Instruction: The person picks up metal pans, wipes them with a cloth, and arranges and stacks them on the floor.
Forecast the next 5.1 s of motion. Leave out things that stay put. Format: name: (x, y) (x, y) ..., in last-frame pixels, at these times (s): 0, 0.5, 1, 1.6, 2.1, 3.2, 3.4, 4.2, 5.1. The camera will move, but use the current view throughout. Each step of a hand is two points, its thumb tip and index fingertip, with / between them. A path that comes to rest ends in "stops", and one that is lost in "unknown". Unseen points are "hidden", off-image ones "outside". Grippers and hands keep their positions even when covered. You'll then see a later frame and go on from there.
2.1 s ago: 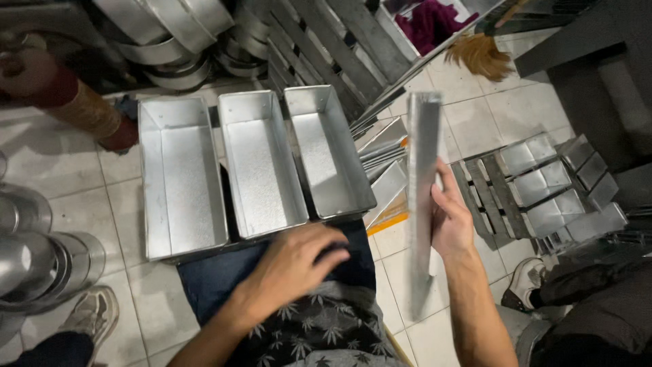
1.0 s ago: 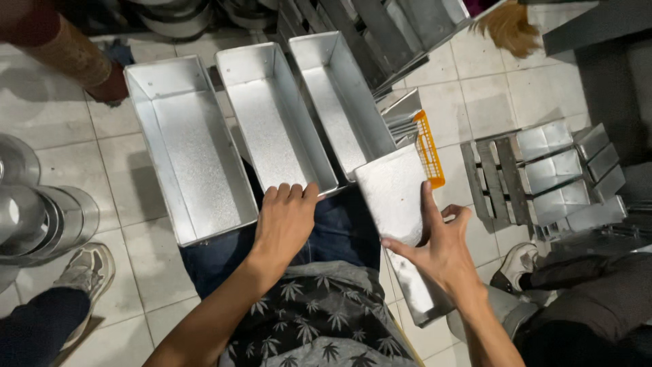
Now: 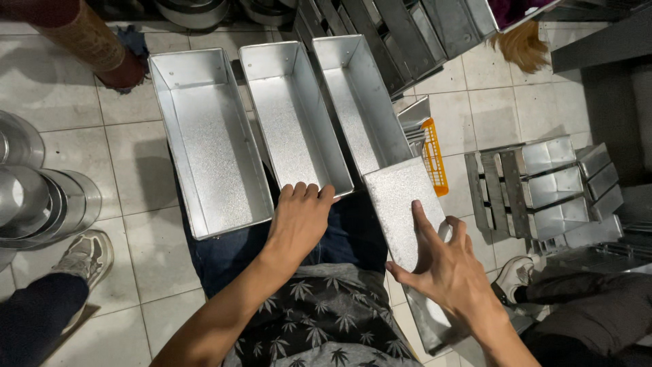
three-loaf metal pan set: (288, 131) (289, 128) (287, 130) (290, 126) (302, 111) (293, 113) (295, 113) (285, 119) (285, 119)
flat metal pan lid: (418, 250) (417, 249) (412, 238) (417, 258) (415, 256) (415, 266) (417, 254) (412, 247) (473, 167)
left hand: (331, 202)/(322, 207) (335, 202)/(323, 206) (337, 204)/(326, 207) (335, 205)/(324, 209) (349, 196)/(339, 175) (401, 161)/(401, 168) (407, 164)/(408, 160) (346, 138)/(357, 138) (405, 211)/(408, 206)
right hand: (390, 273)/(418, 205) (390, 272)/(415, 206) (384, 256)/(412, 192) (384, 281)/(418, 216) (386, 290)/(417, 225) (390, 313)/(427, 243) (394, 295)/(427, 225) (385, 281)/(416, 210) (501, 222)/(435, 201)

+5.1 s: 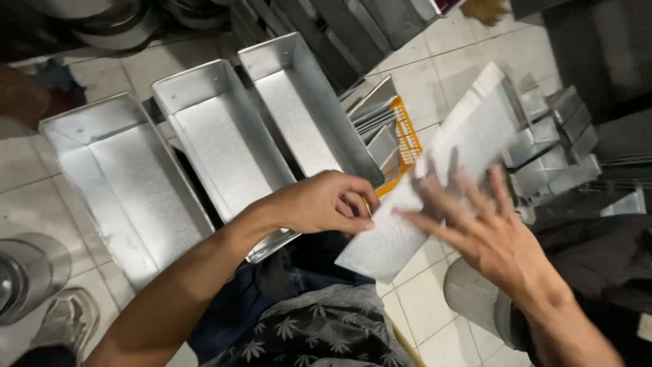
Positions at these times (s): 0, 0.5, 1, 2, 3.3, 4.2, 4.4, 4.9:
three-loaf metal pan set: (219, 161) (219, 161) (219, 161) (230, 169) (226, 160) (235, 143) (237, 152) (234, 164)
flat metal pan lid: (438, 173) (437, 167) (403, 242) (362, 209) (312, 111) stops
flat metal pan lid: hidden hidden hidden hidden hidden (384, 159) (393, 179) (446, 170)
left hand: (375, 234)/(379, 224) (401, 277)/(398, 264) (319, 151)/(318, 138) (250, 91)/(260, 67) (360, 234)/(370, 173) (364, 211)/(385, 164) (358, 190)/(372, 161) (335, 129)/(344, 110)
right hand: (478, 220)/(404, 220) (410, 232)/(425, 177) (389, 286)/(420, 215) (337, 240)/(366, 174) (414, 122)/(407, 108) (351, 184)/(369, 174) (387, 202)/(397, 197) (460, 231)/(459, 215)

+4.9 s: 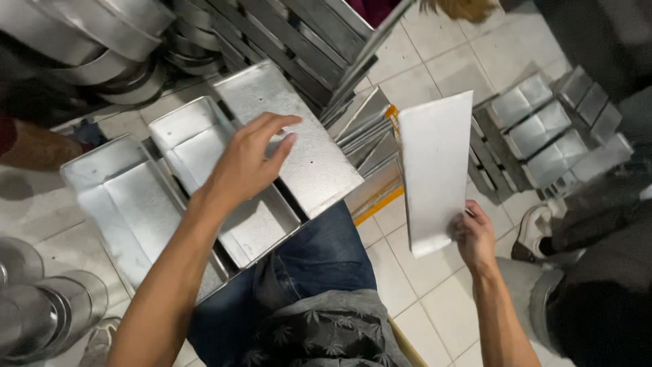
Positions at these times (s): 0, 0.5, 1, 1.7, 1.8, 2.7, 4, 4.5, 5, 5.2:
three-loaf metal pan set: (219, 183) (219, 183) (219, 183) (219, 183) (219, 183) (233, 177) (231, 182) stops
flat metal pan lid: (436, 171) (356, 185) (349, 107) (341, 234) (347, 268) (331, 269) (231, 164) stops
left hand: (298, 146)/(305, 127) (285, 185)/(289, 164) (305, 228)/(302, 189) (238, 287)/(218, 225) (234, 305)/(202, 259) (258, 281)/(244, 292) (291, 262)/(239, 258) (285, 260)/(245, 290) (280, 267)/(244, 291) (279, 273)/(238, 288)
right hand: (458, 230)/(456, 215) (434, 203)/(429, 183) (448, 181)/(423, 139) (356, 319)/(359, 228) (363, 341)/(356, 258) (335, 333)/(333, 262) (374, 110)/(366, 97) (363, 184)/(360, 191) (347, 192)/(353, 201) (378, 198)/(378, 202)

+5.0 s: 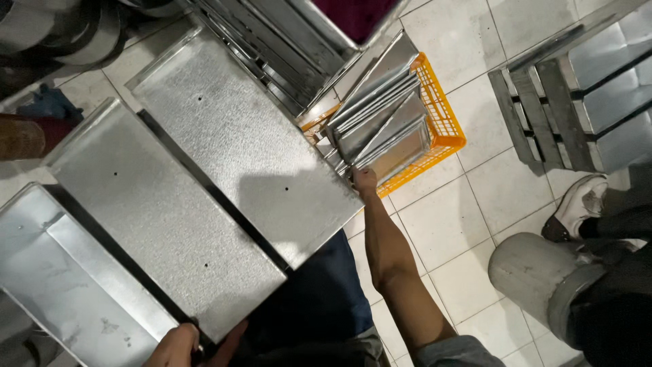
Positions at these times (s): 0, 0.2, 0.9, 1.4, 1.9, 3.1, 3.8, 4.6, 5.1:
three-loaf metal pan set: (163, 219) (168, 216) (119, 271) (119, 271) (119, 271) (125, 267) (120, 263) (100, 282) (150, 219)
smudged flat metal pan lid: (392, 153) (396, 159) (368, 175) (222, 343) (287, 356) outside (313, 365) (260, 363) (149, 345)
left hand: (242, 325)/outside (243, 330)/(189, 361) outside/(148, 325) outside outside (198, 354)/(152, 337) (190, 344)/(162, 334) (150, 356)/(117, 328) (78, 281)/outside
right hand: (350, 168)/(357, 178) (386, 180)/(386, 185) (445, 280)/(431, 252) (324, 333)/(330, 272) (375, 301)/(331, 318) outside/(314, 364) outside/(309, 353) outside/(258, 346) outside/(152, 312)

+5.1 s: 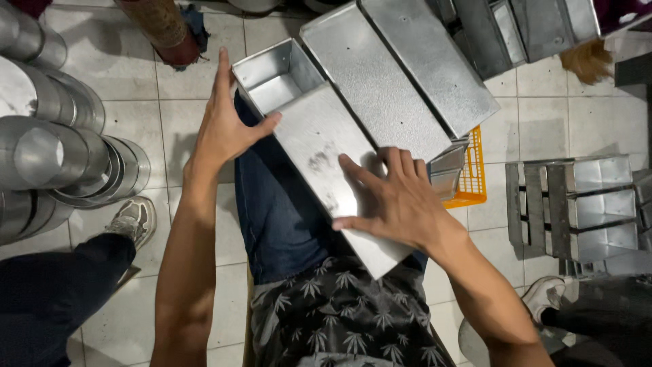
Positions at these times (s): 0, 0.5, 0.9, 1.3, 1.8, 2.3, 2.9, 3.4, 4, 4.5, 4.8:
three-loaf metal pan set: (369, 102) (364, 104) (370, 103) (366, 88) (365, 97) (362, 97) (360, 93) (362, 103) outside (283, 25) (289, 59)
smudged flat metal pan lid: (341, 178) (316, 149) (312, 165) (305, 164) (253, 72) stops
left hand: (281, 123)/(222, 56) (246, 76)/(216, 53) (243, 75)/(239, 84) (230, 71)/(231, 99) (234, 83)/(234, 96) (225, 85)/(226, 93) (221, 83)/(229, 89) (239, 114)/(229, 112) outside (223, 15)/outside (235, 62)/(220, 49)
right hand: (340, 234)/(343, 160) (311, 172)/(315, 123) (386, 221)/(353, 181) (372, 215)/(353, 157) (389, 202)/(373, 153) (395, 197)/(381, 151) (431, 160)/(451, 101) (492, 108)/(461, 109) (417, 37)/(405, 50) (374, 67)/(361, 87) (359, 92)/(355, 97)

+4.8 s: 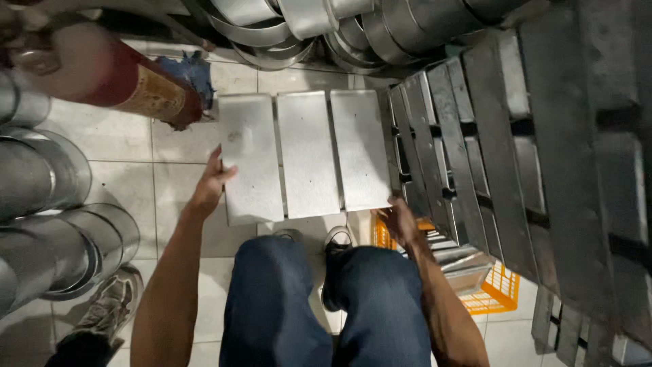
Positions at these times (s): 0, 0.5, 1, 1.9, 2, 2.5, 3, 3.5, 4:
purple cloth: outside outside outside outside outside outside outside outside (542, 327)
three-loaf metal pan set: outside outside outside outside outside outside outside (598, 81) (617, 93)
orange plastic basket: (453, 270) (453, 270) (453, 270) (461, 278) (464, 287) (489, 299) (508, 323) stops
left hand: (238, 167)/(223, 142) (253, 167)/(240, 146) (285, 197)/(309, 180) (321, 192)/(317, 172) (357, 213)/(350, 192) outside/(513, 353) outside outside/(633, 159) outside
right hand: (389, 200)/(383, 197) (369, 202)/(372, 196) (353, 211)/(359, 179) (381, 234)/(376, 237) (397, 257)/(390, 261) (521, 328)/(489, 320) outside outside (549, 355)/(529, 345)

